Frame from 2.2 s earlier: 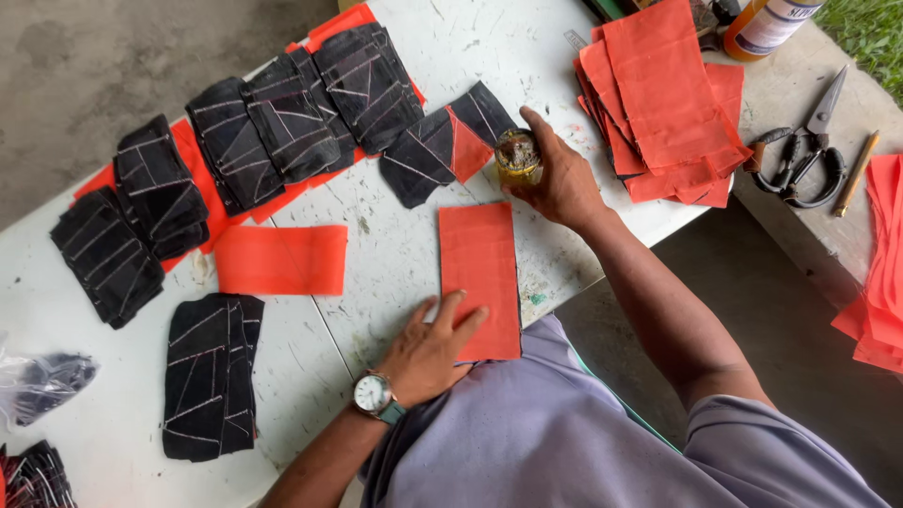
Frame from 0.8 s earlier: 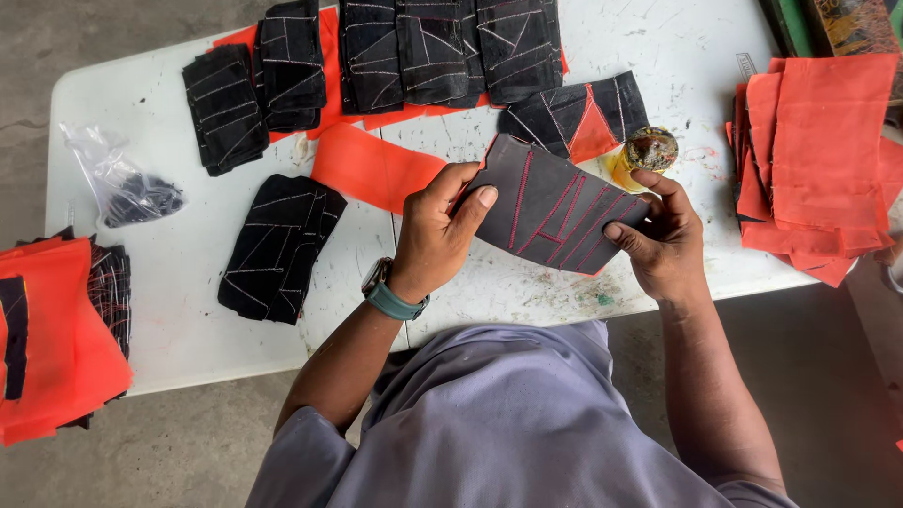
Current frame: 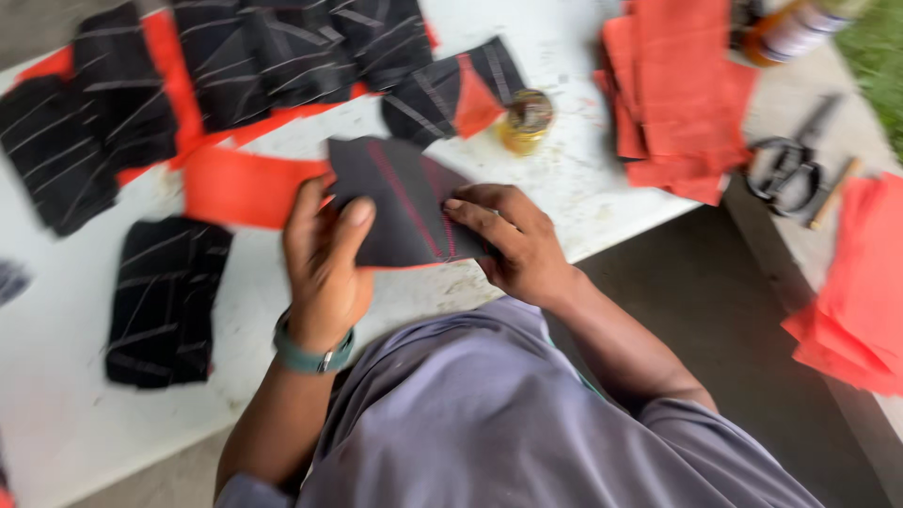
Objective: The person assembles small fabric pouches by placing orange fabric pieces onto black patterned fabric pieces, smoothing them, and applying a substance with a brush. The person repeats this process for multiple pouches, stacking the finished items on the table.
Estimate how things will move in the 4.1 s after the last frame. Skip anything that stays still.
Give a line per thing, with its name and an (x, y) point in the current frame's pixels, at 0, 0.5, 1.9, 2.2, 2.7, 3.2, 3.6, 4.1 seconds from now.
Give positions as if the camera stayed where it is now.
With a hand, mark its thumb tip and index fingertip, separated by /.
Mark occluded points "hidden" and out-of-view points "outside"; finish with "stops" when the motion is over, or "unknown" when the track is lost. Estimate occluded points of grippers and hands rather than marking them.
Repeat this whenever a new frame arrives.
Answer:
glass jar of yellow glue: (525, 123) (525, 123) (582, 90) (568, 89) (562, 101) stops
black stitched panel with orange backing: (406, 205) (693, 70) (665, 107) stops
black stitched panel with orange triangle: (451, 96) (451, 96) (464, 120) (456, 237) (447, 236) (438, 233) (466, 186) (448, 228)
left hand: (362, 202)/(364, 180) (388, 268)/(393, 252) (405, 173)/(404, 172) (397, 270)/(401, 277) (380, 269)/(382, 276) (376, 268)/(375, 266) (345, 232)/(317, 206) (323, 225)/(315, 223)
right hand: (483, 250)/(471, 201) (707, 96)/(750, 48) (562, 107)/(612, 49) (553, 117)/(604, 52) (581, 154)/(619, 109) (438, 278)/(444, 251) (468, 209)/(485, 166) (488, 264)/(500, 213)

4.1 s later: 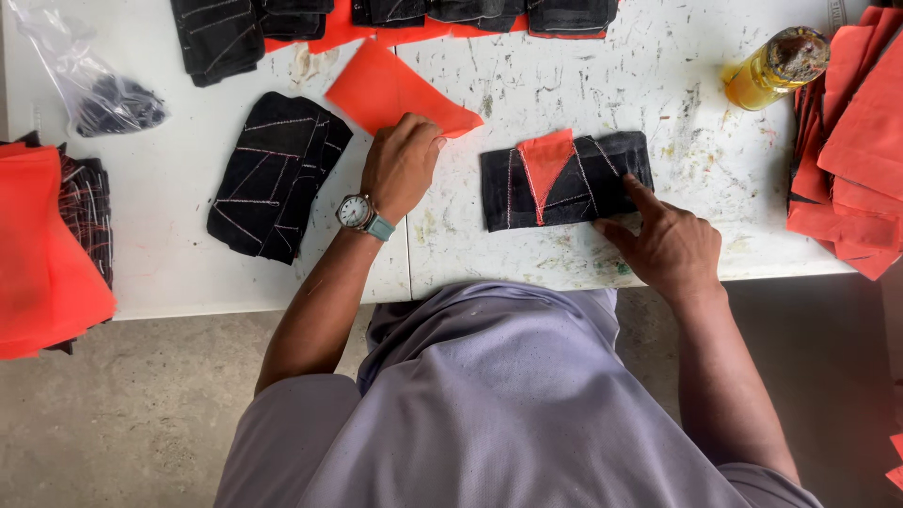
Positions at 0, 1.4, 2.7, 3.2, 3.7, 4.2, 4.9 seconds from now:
black stitched panel with orange triangle: (566, 181) (546, 139) stops
orange fabric rectangle: (399, 96) (547, 134) (548, 181) (554, 182) (559, 182) (562, 178) (566, 181)
left hand: (445, 139)/(437, 134) (535, 88)/(527, 86) (486, 215)/(459, 157) (487, 214)/(465, 163) (496, 218)/(477, 171) (494, 213)/(471, 169) (498, 219)/(478, 176)
right hand: (599, 232)/(632, 181) (573, 215)/(565, 165) (629, 201)/(656, 156) (629, 203)/(656, 160) (636, 200)/(656, 159) (635, 196)/(651, 158) (643, 193)/(653, 162)

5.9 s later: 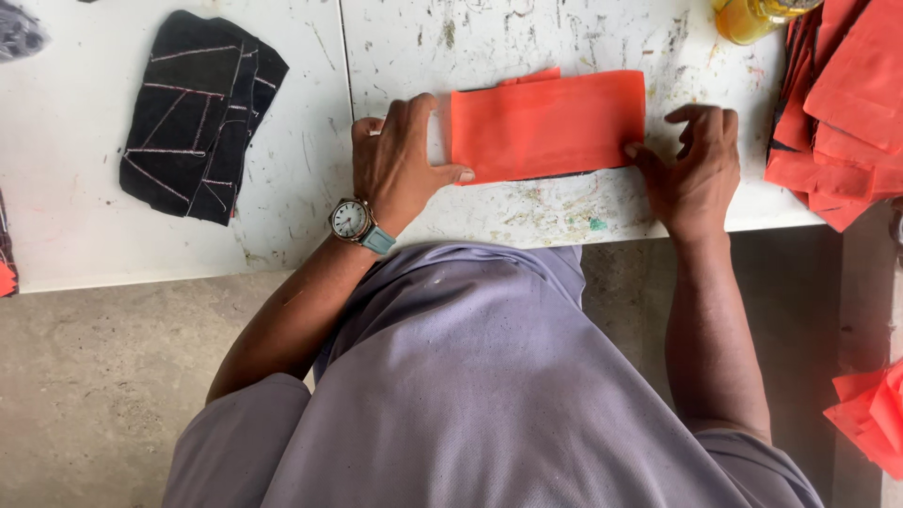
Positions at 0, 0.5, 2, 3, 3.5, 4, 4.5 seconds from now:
orange fabric rectangle: (547, 127) (549, 125) (546, 123) (553, 118) (552, 114) (569, 115) (555, 108)
left hand: (468, 177)/(433, 105) (469, 174)/(482, 126) (472, 106)/(458, 87) (543, 80)/(532, 75) (535, 69)/(514, 67) unknown
right hand: (631, 152)/(675, 126) (634, 151)/(655, 137) (622, 88)/(635, 52) (593, 94)/(604, 70) (588, 76)/(606, 65) (591, 76)/(611, 60) (615, 77)/(624, 53)

